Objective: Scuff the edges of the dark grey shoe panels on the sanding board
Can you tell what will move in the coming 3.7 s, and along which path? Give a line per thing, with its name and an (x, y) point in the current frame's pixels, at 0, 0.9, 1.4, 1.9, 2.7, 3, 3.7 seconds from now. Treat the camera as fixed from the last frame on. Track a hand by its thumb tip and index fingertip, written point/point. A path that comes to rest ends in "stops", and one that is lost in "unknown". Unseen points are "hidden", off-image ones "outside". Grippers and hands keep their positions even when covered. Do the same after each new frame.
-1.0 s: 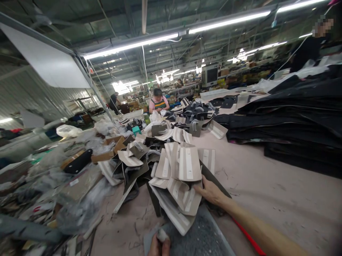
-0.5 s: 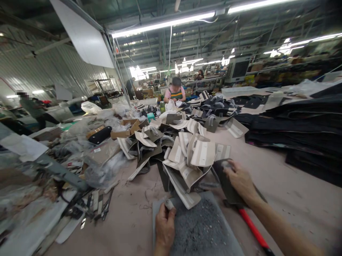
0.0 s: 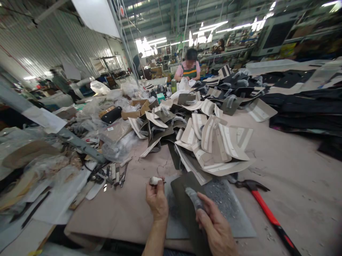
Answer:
red-handled claw hammer: (264, 206) (264, 206) (238, 198) (207, 189) hidden hidden (276, 220)
tape-wrapped metal punch: (156, 181) (176, 181) (177, 181) (181, 184) (180, 185) (179, 184) (152, 179)
dark grey panel with wrapped handle: (193, 206) (192, 218) (193, 218) (193, 219) (193, 217) (192, 218) (189, 216)
left hand: (161, 180)/(158, 179) (179, 182)/(180, 182) (180, 184)/(181, 182) (182, 188)/(185, 187) (182, 188)/(184, 186) (183, 187)/(183, 183) (160, 180)/(156, 178)
right hand: (200, 209)/(197, 195) (238, 204)/(240, 196) unknown

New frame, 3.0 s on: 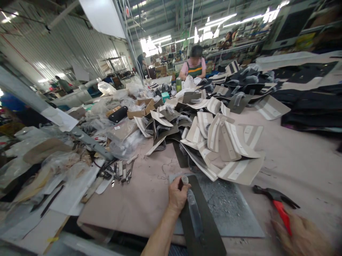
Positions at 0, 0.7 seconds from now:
tape-wrapped metal punch: (184, 181) (158, 176)
left hand: (188, 185)/(188, 181) (165, 177)/(161, 175)

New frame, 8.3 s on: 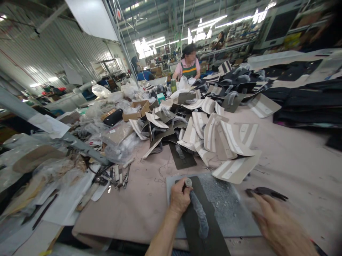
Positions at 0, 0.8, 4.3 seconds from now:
tape-wrapped metal punch: (188, 183) (173, 177) (188, 184)
left hand: (188, 188)/(192, 186) (178, 176)/(175, 173) (190, 189)/(191, 186)

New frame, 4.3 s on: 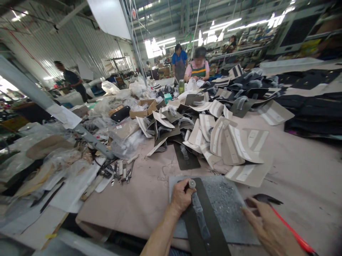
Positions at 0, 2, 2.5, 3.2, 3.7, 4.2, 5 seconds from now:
red-handled claw hammer: (279, 218) (279, 218) (279, 218) (279, 218) (263, 204) (246, 190) hidden
tape-wrapped metal punch: (191, 185) (177, 177) (156, 177) (178, 179) (185, 184) (184, 180) (183, 181)
dark grey panel with wrapped handle: (247, 174) hidden (199, 215) (197, 214) (198, 216) (197, 218) (193, 214)
left hand: (193, 189)/(195, 187) (184, 177)/(182, 177) (158, 176)/(156, 175) (181, 179)/(181, 179) (184, 185)/(187, 181) (185, 185)/(188, 183) (187, 187)/(190, 185)

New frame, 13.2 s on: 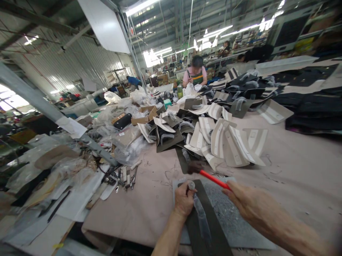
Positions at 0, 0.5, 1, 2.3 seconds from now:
red-handled claw hammer: (213, 178) (247, 194) (282, 209) (282, 209)
tape-wrapped metal punch: (191, 186) (191, 185) (190, 185) (184, 181)
left hand: (193, 189)/(196, 189) (192, 188)/(196, 189) (193, 189)/(194, 187) (189, 182)/(189, 181)

